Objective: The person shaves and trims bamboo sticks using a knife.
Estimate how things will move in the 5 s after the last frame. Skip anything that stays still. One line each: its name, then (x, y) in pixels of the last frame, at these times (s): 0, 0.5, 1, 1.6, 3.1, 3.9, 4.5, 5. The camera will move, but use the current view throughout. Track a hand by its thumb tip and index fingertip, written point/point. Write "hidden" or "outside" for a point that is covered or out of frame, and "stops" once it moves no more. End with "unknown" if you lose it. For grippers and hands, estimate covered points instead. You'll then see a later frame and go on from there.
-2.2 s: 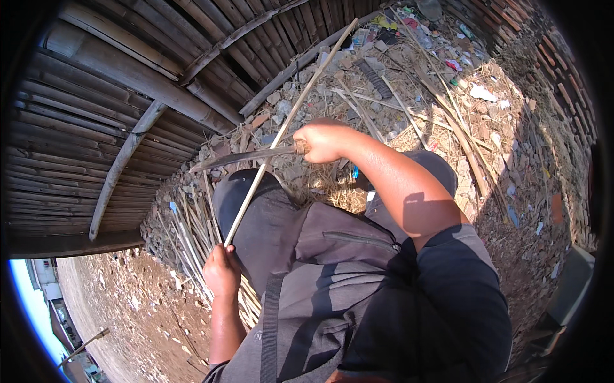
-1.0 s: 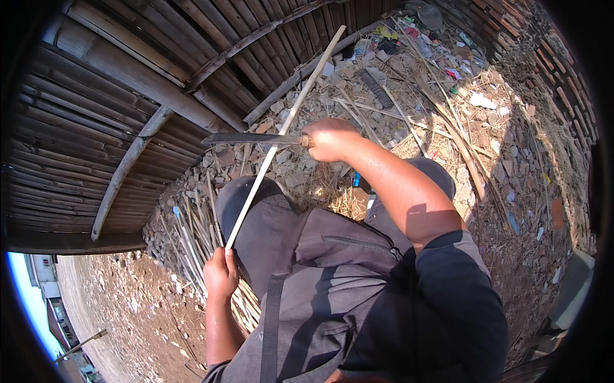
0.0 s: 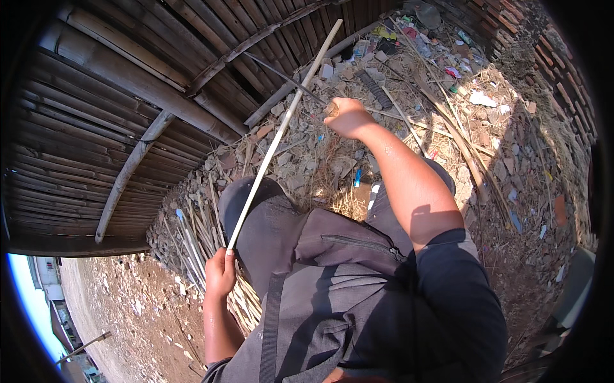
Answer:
long knife with wooden handle: (293, 83) (262, 140) (259, 143) (251, 155) (259, 135) (259, 113) (281, 76) (356, 26)
thin bamboo stick: (280, 132) (259, 150) (274, 145) (272, 139) (273, 148) (283, 151) (247, 109) (323, 44)
left hand: (232, 250)/(231, 262) (229, 261)/(223, 273) (238, 255)/(237, 266) (240, 250)/(237, 259) (226, 267)/(226, 278) (166, 236)/(153, 246) (137, 171)/(109, 163) (319, 152)/(296, 122)
right hand: (331, 120)/(332, 113) (308, 157)/(311, 145) (311, 162)/(306, 155) (306, 165)/(302, 161) (321, 138)/(313, 124) (311, 144)/(308, 134) (311, 122)/(312, 110) (327, 75)/(329, 73)

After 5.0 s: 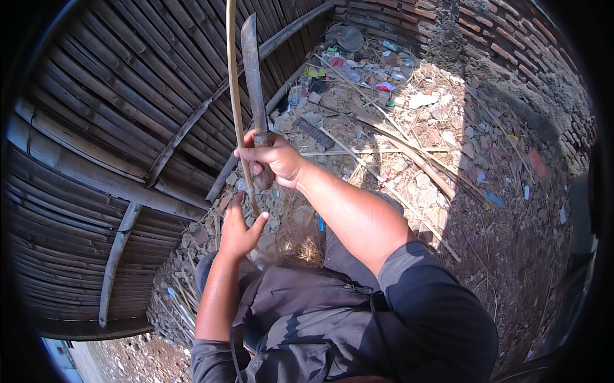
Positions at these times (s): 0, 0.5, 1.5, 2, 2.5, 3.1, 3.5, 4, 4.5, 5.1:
long knife with wooden handle: (255, 96) (278, 69) (214, 204) (203, 237) (215, 221) (241, 168) (240, 172) (224, 181) (230, 182) (209, 220)
thin bamboo stick: (238, 120) (230, 110) (218, 224) (214, 221) (226, 236) (234, 229) (232, 233) (230, 230) (235, 239) (228, 233)
left hand: (265, 216)/(239, 194) (220, 215)/(227, 226) (218, 330)/(222, 340) (215, 331)/(219, 338) (215, 333)/(217, 342) (213, 331)/(213, 343) (212, 330)/(214, 342) (216, 331)/(220, 343) (213, 331)/(215, 344) (215, 333)/(222, 344)
right hand: (242, 152)/(245, 148) (262, 125)/(267, 125) (261, 213)/(257, 210) (255, 229)/(250, 226) (265, 211)/(262, 206) (275, 191)/(274, 188) (277, 194)/(275, 189) (267, 201)/(267, 197) (270, 200)/(269, 194) (260, 220)/(259, 214)

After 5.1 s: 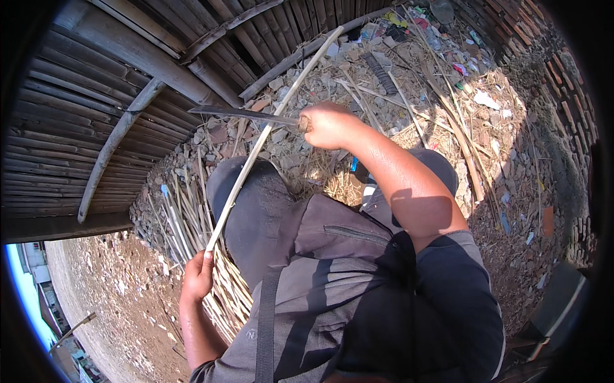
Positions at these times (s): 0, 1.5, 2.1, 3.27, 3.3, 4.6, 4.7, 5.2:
long knife with wooden handle: (251, 115) (293, 72) (261, 125) (281, 79) (272, 87) (311, 65) (282, 76) (291, 72)
thin bamboo stick: (263, 137) (278, 137) (275, 138) (276, 133) (274, 131) (282, 137) stops
left hand: (211, 251)/(213, 264) (214, 249)/(212, 263) (215, 251)/(212, 262) (216, 249)/(209, 257) stops
right hand: (314, 135)/(313, 128) (332, 115)/(328, 108) (330, 124)/(324, 117) (337, 116)/(331, 107) (335, 118)/(327, 108) (349, 105)/(349, 96) (334, 113)/(332, 102) (338, 109)/(339, 98)

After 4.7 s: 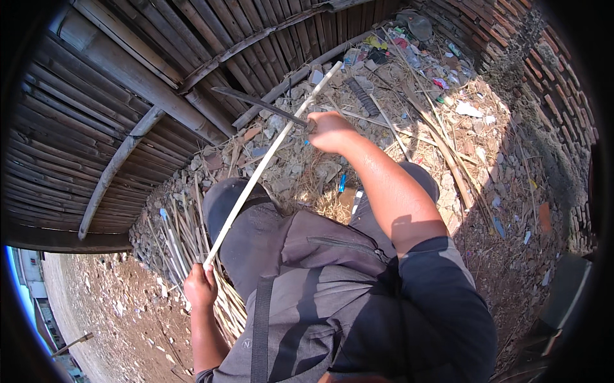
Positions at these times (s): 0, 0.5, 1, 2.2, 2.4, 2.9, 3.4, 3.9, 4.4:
long knife with wooden handle: (267, 106) (274, 101) (266, 105) (259, 146) (274, 113) (256, 129) (258, 141) (281, 105) (324, 81)
left hand: (209, 265)/(203, 273) (209, 264)/(202, 274) (207, 264)/(202, 274) (205, 269)/(202, 281) (204, 266)/(199, 279) (203, 269)/(197, 281) (204, 269)/(201, 280) (201, 269)/(196, 277) (197, 266)/(191, 276)
right hand: (314, 136)/(312, 127) (318, 133)/(319, 123) (315, 137)/(312, 128) (313, 146)/(309, 140) (320, 138)/(316, 134) (311, 146)/(306, 140) (316, 144)/(312, 137) (331, 131)/(329, 128) (343, 118)/(346, 116)

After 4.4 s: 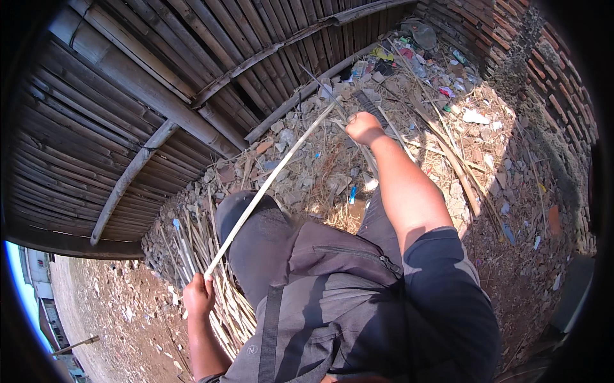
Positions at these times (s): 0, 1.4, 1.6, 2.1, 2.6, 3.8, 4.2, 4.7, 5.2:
long knife with wooden handle: (330, 95) (310, 83) (287, 120) (286, 146) (268, 169) (285, 136) (281, 141) (366, 81) (406, 68)
thin bamboo stick: (270, 181) (269, 170) (269, 168) (275, 167) (261, 184) (256, 201) (250, 209) (201, 250) hidden
left hand: (209, 276)/(202, 285) (222, 275)/(217, 280) (222, 269)/(218, 274) (232, 262)/(225, 272) (231, 256)/(224, 265) (204, 282)/(198, 283) (201, 286)/(195, 285) (218, 330)/(208, 328) (243, 321)/(247, 325)
right hand: (349, 131)/(353, 129) (332, 128)/(338, 113) (329, 148)/(332, 130) (325, 167)/(329, 149) (310, 170)/(315, 152) (328, 161)/(327, 152) (332, 154)/(332, 147) (358, 113)/(364, 114) (411, 116)/(417, 115)

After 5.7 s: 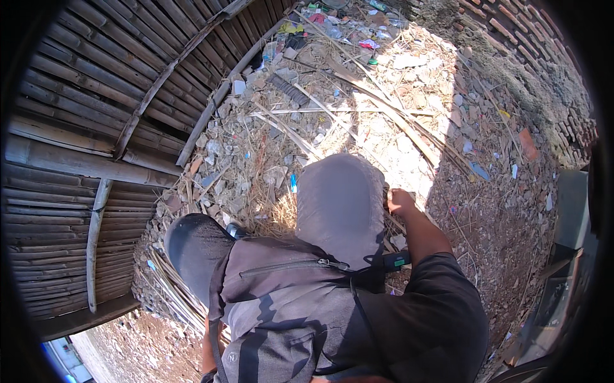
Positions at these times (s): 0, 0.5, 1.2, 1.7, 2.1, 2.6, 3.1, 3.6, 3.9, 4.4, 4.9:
long knife with wooden handle: (387, 196) (396, 195) (410, 193) (409, 147) (391, 127) (339, 67) (200, 206) (215, 168) (191, 196) (196, 206) (200, 205)
thin bamboo stick: (293, 133) (293, 133) (350, 135) (335, 116) (290, 140) (242, 199) (214, 205) (219, 191) (210, 199) (216, 206) (217, 209)
left hand: (216, 312)/(216, 307) (217, 309)/(217, 307) (211, 311)/(213, 310) (162, 228)/(155, 221) (234, 185)/(217, 152) (190, 252)/(180, 255) (193, 290)/(195, 298) (190, 287)/(190, 296) (191, 289)/(192, 298) (187, 292)/(187, 303) (186, 292)/(186, 303)
right hand: (385, 200)/(388, 195) (381, 213)/(383, 210) (405, 198)/(409, 191) (423, 191)/(426, 183) (435, 187)/(434, 171) (388, 106)/(393, 90) (242, 179)/(238, 168) (245, 178)/(244, 165) (239, 179)/(237, 168) (243, 180)/(240, 172) (247, 179)/(241, 173)

